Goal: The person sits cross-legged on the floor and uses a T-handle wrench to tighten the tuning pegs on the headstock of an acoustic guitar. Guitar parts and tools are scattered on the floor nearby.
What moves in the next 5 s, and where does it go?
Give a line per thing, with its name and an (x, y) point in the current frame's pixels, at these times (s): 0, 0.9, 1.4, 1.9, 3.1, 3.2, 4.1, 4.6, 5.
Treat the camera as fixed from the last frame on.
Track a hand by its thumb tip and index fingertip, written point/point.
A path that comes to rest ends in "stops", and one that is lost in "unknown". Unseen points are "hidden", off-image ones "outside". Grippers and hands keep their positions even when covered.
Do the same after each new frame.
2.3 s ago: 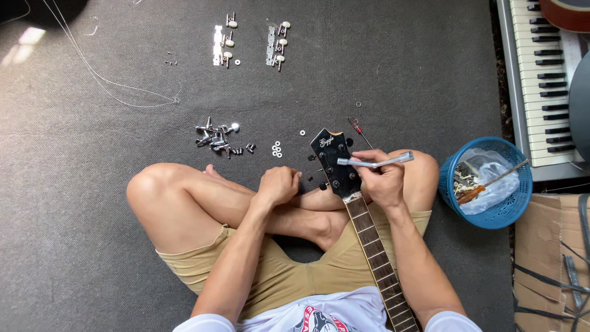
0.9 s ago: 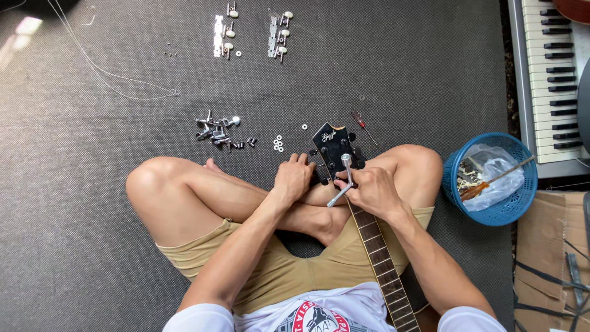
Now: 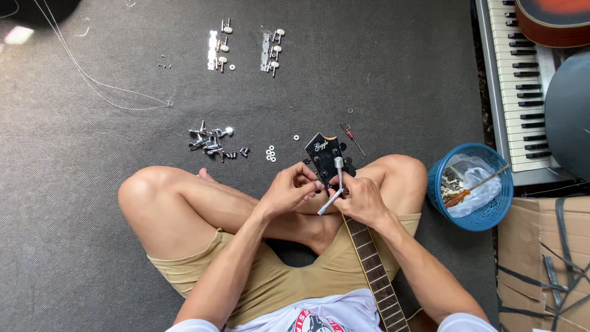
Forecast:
silver T-handle socket wrench: (338, 189) (345, 197) (338, 199) (334, 201) (345, 185) (357, 176) (337, 155) (328, 154) (324, 153)
left hand: (319, 186)/(317, 180) (326, 181)/(324, 178) (323, 181)/(324, 182) (321, 188)/(322, 188) (311, 184)/(314, 184) (299, 180)/(299, 181) (289, 152)/(287, 151) (312, 167)/(309, 156) (316, 164)/(316, 159)
right hand: (331, 192)/(334, 183) (333, 193)/(335, 184) (331, 188)/(331, 182) (328, 191)/(327, 186) (326, 190)/(324, 180) (348, 182)/(338, 173) (331, 155)/(329, 150) (322, 155)/(320, 151) (331, 148)/(336, 128)

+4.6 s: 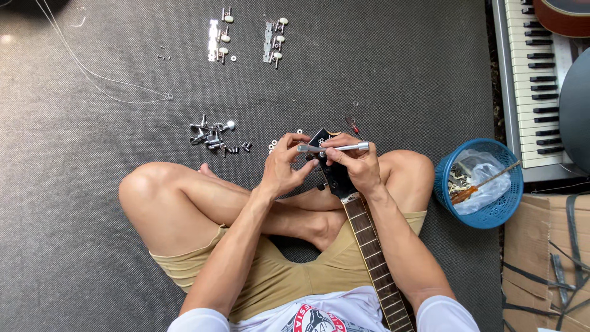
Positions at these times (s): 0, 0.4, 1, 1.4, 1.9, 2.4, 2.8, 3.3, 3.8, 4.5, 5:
silver T-handle socket wrench: (334, 148) (330, 148) (319, 155) (317, 157) (315, 156) (314, 158) (314, 158) (311, 157) (319, 167) (312, 161) (312, 162)
right hand: (328, 150)/(326, 146) (337, 143)/(342, 123) (330, 152)/(332, 157) (326, 154)/(330, 158) (323, 152)/(328, 159) (322, 154)/(325, 161) (325, 154)/(326, 161) (324, 156)/(323, 158) (326, 152)/(321, 145) stops

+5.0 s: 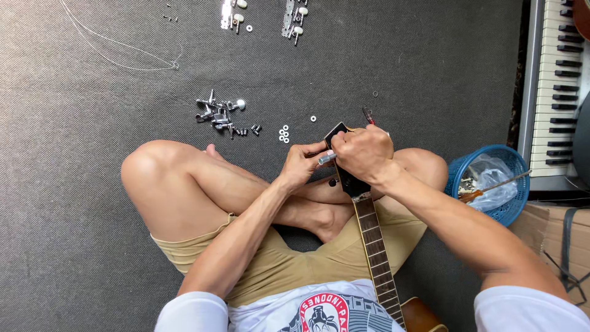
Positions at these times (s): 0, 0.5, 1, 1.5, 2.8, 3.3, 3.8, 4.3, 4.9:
silver T-handle socket wrench: (331, 157) (336, 167) (340, 167) (345, 145) (340, 136) (336, 144) (335, 140) (329, 142) (328, 156)
right hand: (344, 137)/(344, 142) (335, 139)/(336, 144) (338, 151)/(337, 146) (355, 151)/(342, 148) (344, 150)/(357, 151) (344, 150)/(354, 147) (348, 153)/(353, 141) (342, 153)/(348, 145) (342, 153)/(339, 147)

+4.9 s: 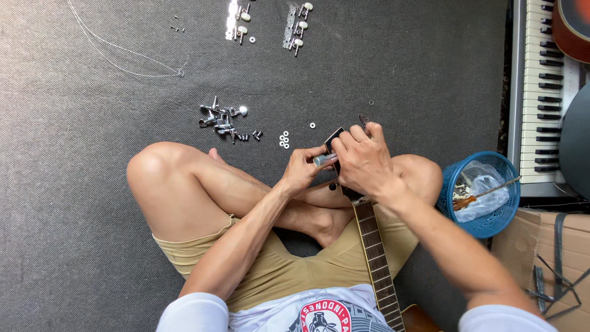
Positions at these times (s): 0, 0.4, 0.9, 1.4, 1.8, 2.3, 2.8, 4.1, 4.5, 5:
silver T-handle socket wrench: (329, 159) (342, 170) (344, 172) (352, 152) (347, 145) (351, 151) (352, 155) stops
acoustic guitar with black headstock: (368, 226) (369, 224) (372, 225) (374, 229) (375, 230) (373, 230) (379, 236) stops
left hand: (341, 161)/(337, 146) (340, 160)/(338, 146) (339, 157)/(339, 156) (343, 156)/(346, 154) (345, 157)/(345, 155) (345, 157)/(345, 154) (348, 157)/(337, 160) (344, 157)/(340, 157) stops
right hand: (342, 156)/(339, 150) (356, 159)/(340, 155) (356, 160)/(330, 148) (347, 158)/(359, 163) (354, 157)/(359, 158) (369, 168)/(374, 171) (348, 156)/(355, 153) (346, 155)/(349, 157) stops

